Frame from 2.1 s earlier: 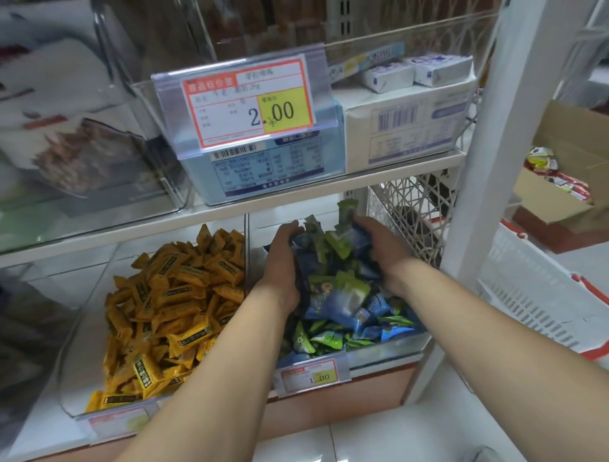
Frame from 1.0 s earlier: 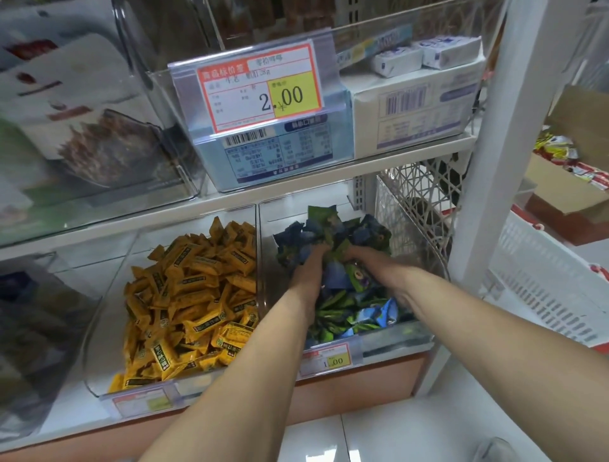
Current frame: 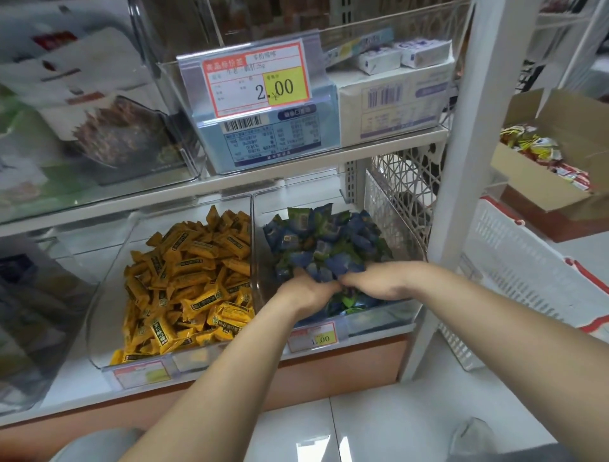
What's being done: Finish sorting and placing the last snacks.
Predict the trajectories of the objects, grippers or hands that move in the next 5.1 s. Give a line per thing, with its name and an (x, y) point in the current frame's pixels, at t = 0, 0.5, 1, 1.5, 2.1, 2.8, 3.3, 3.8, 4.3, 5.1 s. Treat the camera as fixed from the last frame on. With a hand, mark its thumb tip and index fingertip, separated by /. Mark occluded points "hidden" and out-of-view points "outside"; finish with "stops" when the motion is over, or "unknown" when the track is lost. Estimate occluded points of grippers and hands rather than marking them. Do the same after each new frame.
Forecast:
bunch of blue and green snack packets: (328, 257) (337, 269) (331, 260) (302, 265) (307, 268) (310, 269) (319, 262) (299, 264) (310, 262) (298, 263)
left hand: (345, 280)/(311, 265) (336, 247)/(339, 263) (297, 228)/(321, 235) (273, 259)/(266, 234) (265, 261)/(263, 232) (264, 262)/(258, 231) (265, 260)/(258, 229) (264, 261)/(261, 233) (262, 258)/(262, 233) (246, 264)/(255, 254)
right hand: (335, 277)/(340, 271) (334, 250)/(329, 274) (348, 225)/(337, 235) (287, 264)/(285, 236) (296, 255)/(315, 252) (315, 237)/(312, 224) (324, 201)/(325, 196) (297, 283)/(313, 231) (310, 224)/(324, 203) (297, 285)/(335, 274)

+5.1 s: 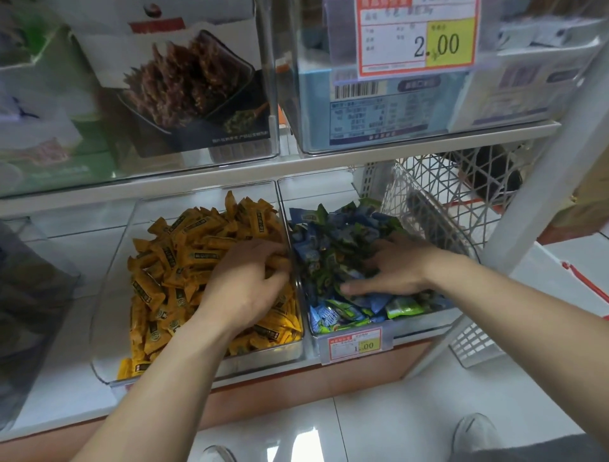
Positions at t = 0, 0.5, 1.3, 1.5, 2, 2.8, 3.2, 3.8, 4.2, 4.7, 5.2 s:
bunch of blue and green snack packets: (352, 262) (347, 266) (373, 272) (373, 272) (357, 256) (369, 268) (357, 264) (357, 264) (357, 264) (357, 271) (365, 262)
yellow wrapped snack bar: hidden hidden (338, 226) (258, 222) hidden hidden hidden hidden hidden hidden hidden
yellow wrapped snack bar: hidden hidden hidden hidden hidden (380, 290) (378, 290) (379, 273) (341, 245) hidden hidden
left hand: (285, 261)/(294, 249) (286, 251)/(290, 237) (347, 233)/(341, 212) (266, 229)/(258, 211) (303, 262)/(292, 229) (306, 261)/(293, 224) (308, 260)/(293, 224) (311, 260)/(293, 227) (349, 257)/(347, 227) (300, 246)/(284, 218) (305, 259)/(304, 228)
right hand: (341, 285)/(365, 273) (336, 255)/(357, 259) (355, 227)/(356, 224) (381, 222)/(375, 221) (317, 317)/(299, 276) (367, 218)/(363, 211) (378, 286)/(383, 285) (366, 289)/(367, 281) (349, 250)/(352, 229) (357, 246)/(358, 204) (339, 292)/(341, 289)

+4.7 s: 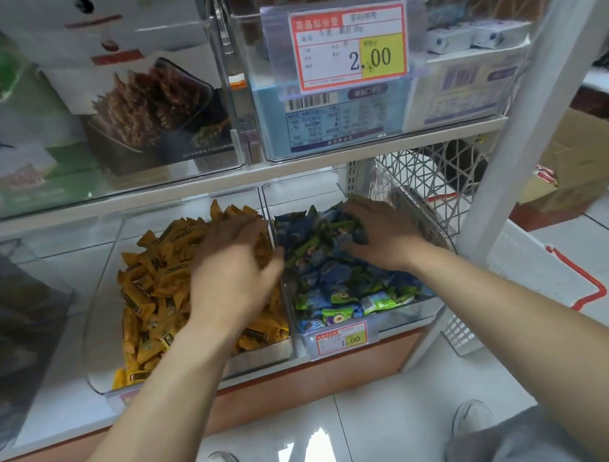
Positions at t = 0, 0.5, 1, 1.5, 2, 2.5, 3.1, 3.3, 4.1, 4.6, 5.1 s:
bunch of blue and green snack packets: (343, 269) (348, 259) (338, 257) (359, 266) (355, 271) (348, 271) (348, 249) (354, 265) (346, 266) stops
yellow wrapped snack bar: hidden hidden hidden hidden hidden hidden hidden (339, 238) hidden hidden (343, 219)
left hand: (281, 248)/(265, 222) (288, 260)/(286, 230) (289, 258)/(279, 224) (339, 221)/(323, 212) (333, 212)/(291, 215) (322, 221)/(291, 212) (326, 175)/(331, 185) (336, 210)/(331, 218) (326, 237)/(339, 228) (344, 247)/(335, 231) (336, 211)/(336, 211)
right hand: (339, 244)/(339, 204) (322, 289)/(327, 287) (310, 293)/(302, 273) (339, 225)/(348, 207) (335, 216)/(333, 219) (338, 216)/(343, 205) (357, 176)/(349, 188) (359, 191)/(355, 192) (347, 268)/(353, 235) (356, 267)/(347, 236) (354, 268)/(354, 242)

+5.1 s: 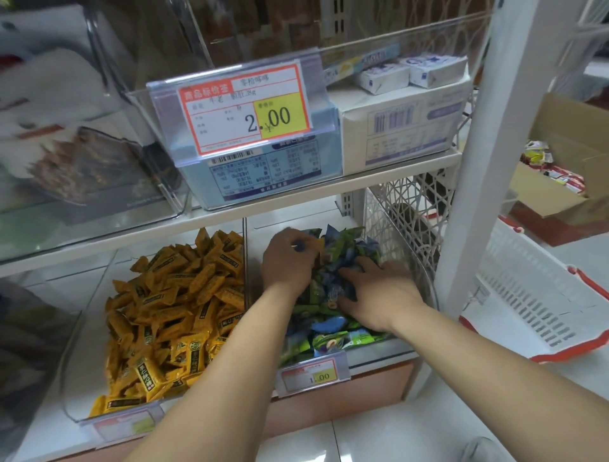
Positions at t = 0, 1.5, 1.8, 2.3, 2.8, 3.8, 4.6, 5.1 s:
bunch of blue and green snack packets: (331, 291) (332, 284) (329, 280) (328, 274) (325, 270) (326, 267) (332, 280) (332, 282)
left hand: (315, 239)/(315, 239) (329, 256)/(318, 255) (305, 238)/(296, 233) (349, 331)/(308, 296) (339, 295)/(319, 281) (358, 336)/(316, 282) (315, 269)/(293, 245) (330, 284)/(323, 261)
right hand: (333, 297)/(338, 268) (337, 261)/(344, 242) (349, 232)/(351, 217) (347, 314)/(354, 286) (342, 324)/(343, 298) (351, 345)/(361, 318) (343, 257)/(351, 220) (345, 295)/(326, 270)

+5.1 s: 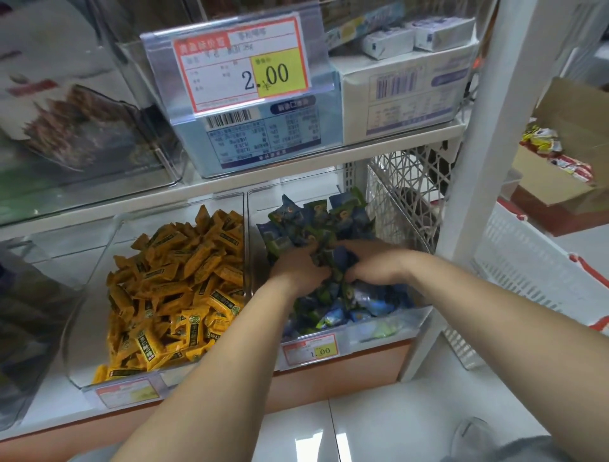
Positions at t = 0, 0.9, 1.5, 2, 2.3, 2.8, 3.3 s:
left hand: (329, 264)/(323, 242) (345, 272)/(343, 263) (331, 274)/(322, 280) (333, 288)/(322, 265) (335, 262)/(336, 246) (227, 272)/(225, 236) (236, 282)/(231, 247)
right hand: (344, 275)/(325, 250) (354, 281)/(340, 269) (349, 265)/(335, 258) (343, 274)/(331, 254) (350, 262)/(344, 244) (274, 301)/(276, 266) (277, 278)/(287, 243)

